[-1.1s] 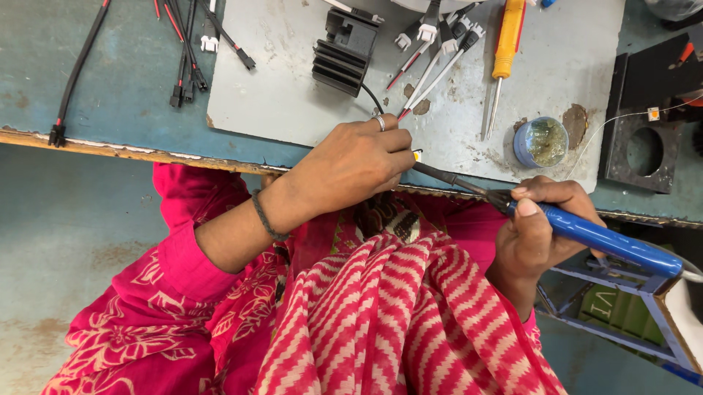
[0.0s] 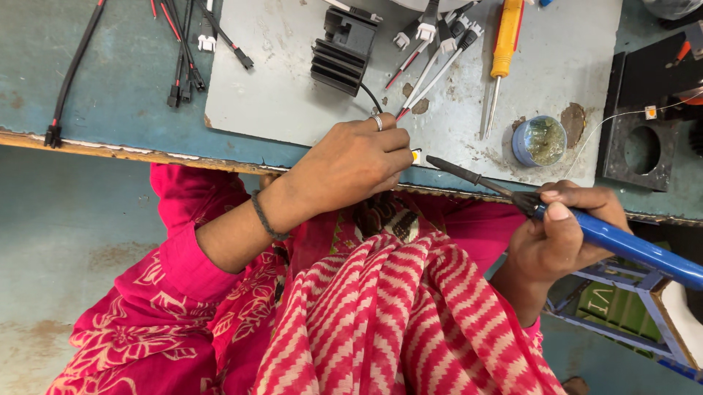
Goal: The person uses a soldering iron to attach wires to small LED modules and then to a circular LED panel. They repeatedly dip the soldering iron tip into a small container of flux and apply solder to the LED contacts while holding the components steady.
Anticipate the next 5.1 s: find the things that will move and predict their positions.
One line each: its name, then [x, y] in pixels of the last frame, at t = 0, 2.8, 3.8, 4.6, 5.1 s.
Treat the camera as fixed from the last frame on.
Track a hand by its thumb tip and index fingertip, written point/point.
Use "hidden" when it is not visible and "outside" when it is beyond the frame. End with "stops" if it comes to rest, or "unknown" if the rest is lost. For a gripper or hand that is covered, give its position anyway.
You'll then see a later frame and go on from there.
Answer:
left hand: [395, 175]/[394, 164] [391, 151]/[399, 136] [343, 141]/[390, 107] [350, 123]/[353, 57] [336, 111]/[347, 47]
right hand: [562, 207]/[556, 206] [673, 315]/[641, 313] [386, 214]/[346, 199] [379, 249]/[330, 244] [376, 253]/[334, 244]

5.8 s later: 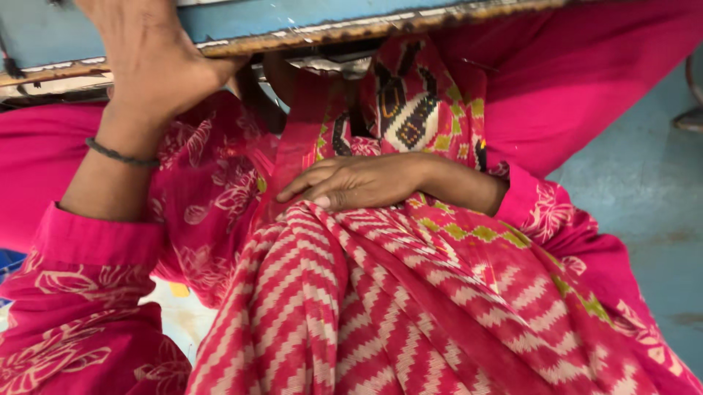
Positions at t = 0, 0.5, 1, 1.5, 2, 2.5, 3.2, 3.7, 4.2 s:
left hand: [217, 61]/outside [259, 44]/outside [268, 55]/outside outside outside [321, 90]/[322, 25] outside outside outside
right hand: [321, 205]/[292, 212] [321, 206]/[286, 197] [327, 182]/[289, 140] [393, 104]/[356, 91] [421, 142]/[395, 123] [517, 90]/[493, 81] outside outside outside

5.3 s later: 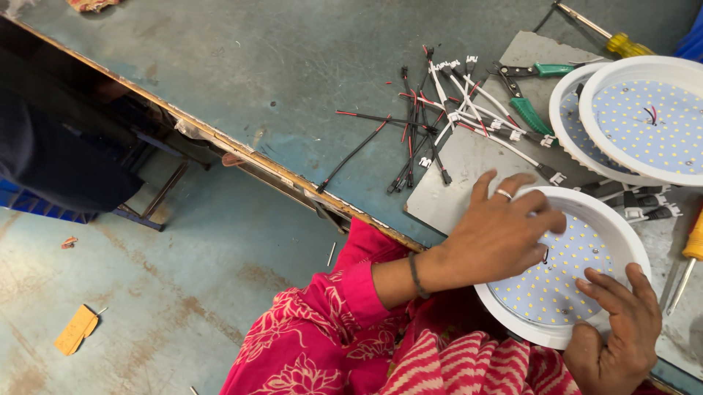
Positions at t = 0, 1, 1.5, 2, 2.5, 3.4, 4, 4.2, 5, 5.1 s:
round white LED panel: [561, 267] [549, 291] [541, 285] [563, 288] [576, 307] [573, 304] [570, 303] [568, 301] stops
small blue flux container: outside outside outside outside [661, 342] [610, 333] [603, 328] [601, 327] outside outside
left hand: [540, 251]/[549, 234] [537, 308]/[535, 296] [529, 287]/[524, 279] [538, 283]/[539, 281] [554, 303]/[550, 299] [556, 306]/[555, 298] [557, 306]/[552, 296] [555, 305]/[551, 296] [553, 300]/[542, 290] [551, 298]/[542, 291]
right hand: [590, 323]/[585, 287] [604, 363]/[611, 338] [657, 363]/outside [695, 365]/outside [621, 372]/outside [582, 375]/outside [575, 373]/outside [576, 373]/outside outside outside

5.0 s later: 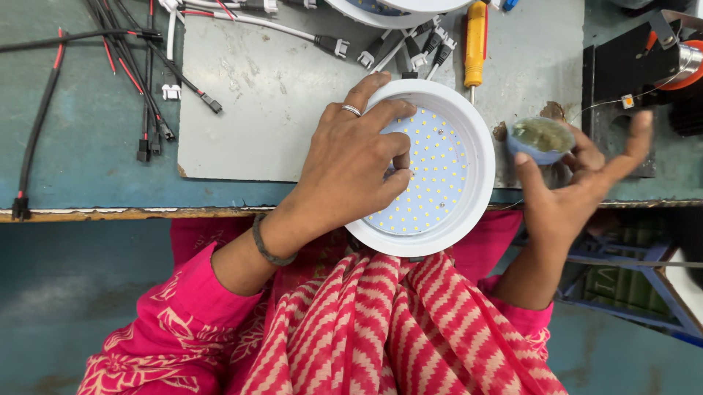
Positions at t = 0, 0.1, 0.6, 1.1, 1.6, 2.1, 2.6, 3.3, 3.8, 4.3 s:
blue-handled soldering iron: hidden hidden hidden outside [650, 187] [551, 223] [540, 225] stops
round white LED panel: [410, 168] [409, 168] [401, 168] [390, 169] [401, 166] stops
small blue flux container: [540, 140] [520, 139] [511, 138] stops
left hand: [401, 172]/[390, 168] [399, 171]/[390, 169] [388, 168]/[381, 166] [378, 168]/[373, 165] [388, 166]/[381, 164] stops
right hand: [517, 169]/[633, 136] [509, 170]/[614, 139] [629, 207]/[683, 198] outside outside/[697, 272] [579, 220]/[584, 213] [554, 220]/[565, 220] [558, 227]/[583, 222] stops

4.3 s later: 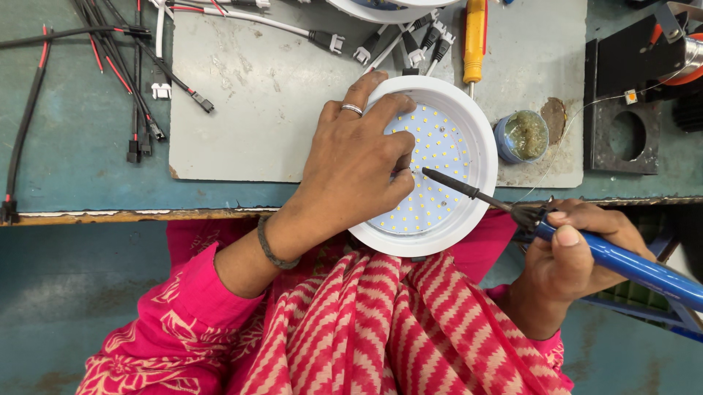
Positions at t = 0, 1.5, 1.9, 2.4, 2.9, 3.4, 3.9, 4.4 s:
blue-handled soldering iron: [551, 230] [554, 238] [543, 237] [537, 237] [547, 245] [511, 202] [601, 195] [542, 169]
round white LED panel: [413, 167] [412, 167] [411, 167] [411, 167] [411, 166] [408, 168] [352, 101] [380, 117]
left hand: [399, 171]/[392, 166] [402, 173]/[392, 167] [401, 173]/[391, 168] [400, 172]/[391, 169] [401, 172]/[391, 168] [413, 100]/[409, 47] [289, 22]/[297, 22] [337, 146]/[322, 107]
right hand: [574, 228]/[601, 222] [577, 234]/[584, 230] [563, 232]/[565, 229] [556, 237]/[555, 234] [569, 250]/[593, 243] [508, 255]/[528, 223] [589, 240]/[613, 210] [523, 199]/[547, 163]

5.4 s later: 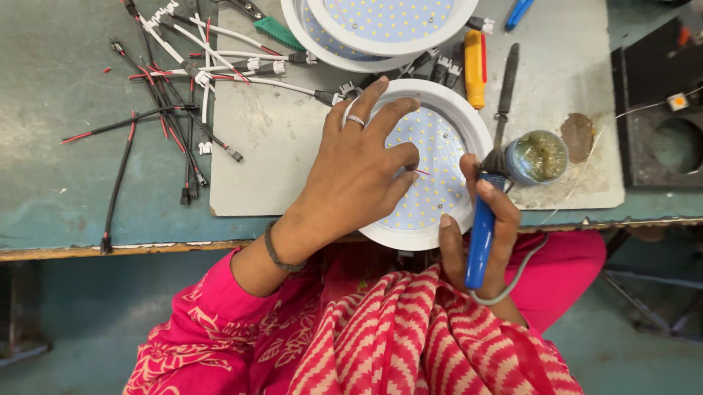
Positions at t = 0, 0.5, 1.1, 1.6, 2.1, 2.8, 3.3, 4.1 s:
blue-handled soldering iron: [493, 176] [496, 216] [632, 219] [619, 143] [582, 142] [556, 142] [553, 142] outside
round white LED panel: [411, 165] [407, 163] [381, 181] [401, 197] [423, 186] stops
small blue flux container: [537, 158] [537, 158] [537, 158] [528, 162] [464, 194] [450, 192] [449, 192] [594, 161]
left hand: [412, 176]/[408, 163] [385, 158]/[385, 160] [387, 196]/[380, 191] [397, 201]/[390, 193] [414, 199]/[412, 192] [418, 192]/[414, 183] [416, 194]/[412, 185] [413, 193]/[405, 187]
right hand: [444, 217]/[480, 188] [406, 251]/[468, 242] [494, 226]/[611, 224] [497, 179]/[602, 140] [466, 225]/[556, 177] [453, 226]/[524, 176] [451, 229]/[522, 177] [567, 190]/outside

